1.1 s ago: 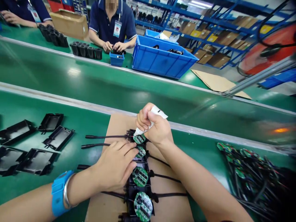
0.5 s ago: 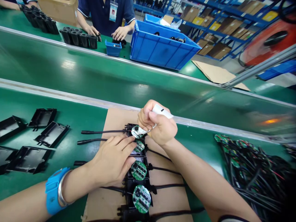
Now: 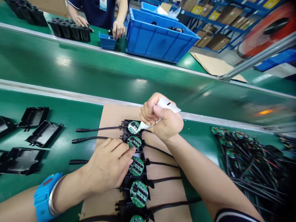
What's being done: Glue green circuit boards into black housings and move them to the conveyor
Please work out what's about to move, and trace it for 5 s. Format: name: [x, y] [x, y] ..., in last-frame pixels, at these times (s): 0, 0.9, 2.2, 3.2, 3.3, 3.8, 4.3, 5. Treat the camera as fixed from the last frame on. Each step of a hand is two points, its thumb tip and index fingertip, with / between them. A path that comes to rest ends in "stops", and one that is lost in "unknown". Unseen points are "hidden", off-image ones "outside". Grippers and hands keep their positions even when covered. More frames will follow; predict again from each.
white glue tube: [157, 113] [148, 130] [164, 137] [153, 162] [154, 163] [163, 163] [170, 166] outside
left hand: [130, 159]/[136, 149] [124, 167]/[133, 153] [126, 169]/[133, 156] [127, 200]/[137, 179] [126, 199]/[137, 179] [128, 200]/[137, 179] [127, 202]/[137, 181] outside/[134, 210]
right hand: [154, 107]/[156, 112] [144, 126]/[146, 134] [164, 133]/[164, 141] [145, 158]/[150, 166] [148, 160]/[154, 169] [157, 157]/[162, 167] [167, 166]/[170, 173] outside

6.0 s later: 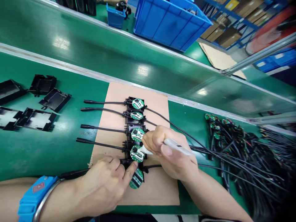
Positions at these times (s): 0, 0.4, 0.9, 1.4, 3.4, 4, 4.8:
white glue tube: [166, 147] [190, 193] [170, 207] [178, 201] [159, 193] [202, 108] [198, 114]
left hand: [120, 184]/[135, 163] [119, 205]/[133, 195] [119, 210]/[132, 192] [116, 206]/[131, 189] [167, 198]/[151, 188] [146, 178]/[145, 171] [112, 187]/[115, 187]
right hand: [162, 145]/[164, 152] [200, 202]/[190, 200] outside/[168, 213] [180, 213]/[180, 211] outside/[156, 218] [199, 107]/[202, 101] [170, 206]/[161, 203]

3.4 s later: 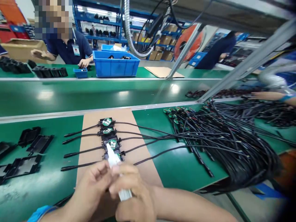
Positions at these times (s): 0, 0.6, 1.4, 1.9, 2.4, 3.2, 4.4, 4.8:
white glue tube: [118, 173] [149, 110] [150, 114] stops
round green circuit board with cables: [116, 181] [116, 181] [117, 180] [114, 176] [113, 175] [113, 174] [117, 173] [116, 174]
left hand: [117, 170]/[117, 175] [110, 167]/[112, 165] [93, 192]/[98, 194] [100, 179]/[103, 183] [100, 180]/[104, 180] [102, 185]/[110, 176] [107, 196]/[122, 173] [111, 189]/[122, 172]
right hand: [111, 200]/[112, 186] [148, 110]/[149, 105] [141, 188]/[135, 189] [128, 187]/[126, 189] [126, 191]/[117, 181] [129, 185]/[125, 183] [130, 168]/[127, 173] [130, 163]/[126, 167]

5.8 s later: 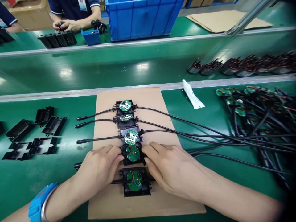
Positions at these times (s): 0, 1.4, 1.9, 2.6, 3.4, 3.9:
left hand: [120, 155]/[120, 156] [124, 166]/[135, 162] [125, 169]/[141, 155] [128, 167]/[139, 155] [113, 161]/[126, 153] [116, 156]/[118, 159]
right hand: [149, 159]/[146, 160] [150, 159]/[152, 167] [151, 154]/[151, 164] [150, 153]/[150, 161] [150, 156]/[141, 157] [117, 173]/[124, 170]

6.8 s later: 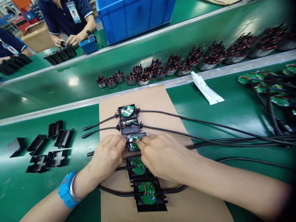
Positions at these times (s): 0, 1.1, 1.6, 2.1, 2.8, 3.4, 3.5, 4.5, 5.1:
left hand: [121, 143]/[126, 144] [132, 152]/[138, 150] [130, 152]/[142, 146] [129, 155]/[145, 143] [130, 152]/[144, 139] [131, 154]/[145, 142] [131, 155]/[146, 143] [118, 127]/[120, 125] [117, 128]/[119, 127]
right hand: [143, 150]/[143, 151] [157, 152]/[154, 150] [154, 142]/[156, 148] [156, 142]/[157, 148] [156, 139]/[149, 140] [154, 139]/[150, 141] [154, 139]/[152, 143] [145, 125]/[142, 127] [136, 130]/[133, 129]

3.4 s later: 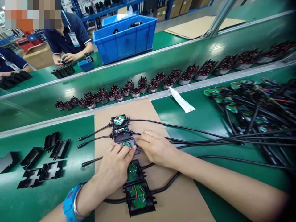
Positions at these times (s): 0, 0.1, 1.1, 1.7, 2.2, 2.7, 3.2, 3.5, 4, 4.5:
round green circuit board with cables: [122, 130] [122, 130] [122, 134] [120, 134] [120, 135] [121, 135] [121, 136] [122, 135] [122, 135] [124, 134]
left hand: [123, 160]/[135, 148] [123, 161]/[136, 148] [111, 136]/[113, 134] [111, 136]/[112, 136] [110, 133]/[109, 141] [111, 135]/[110, 136] [110, 144]/[118, 133] [118, 141]/[124, 139] [118, 144]/[128, 135] [116, 142]/[127, 135]
right hand: [142, 144]/[139, 147] [141, 144]/[141, 149] [134, 133]/[132, 135] [126, 138]/[124, 137] [126, 138]/[126, 139] [126, 139]/[126, 139] [132, 138]/[121, 133] [134, 136]/[133, 137] [135, 132]/[134, 136] [133, 131]/[131, 133]

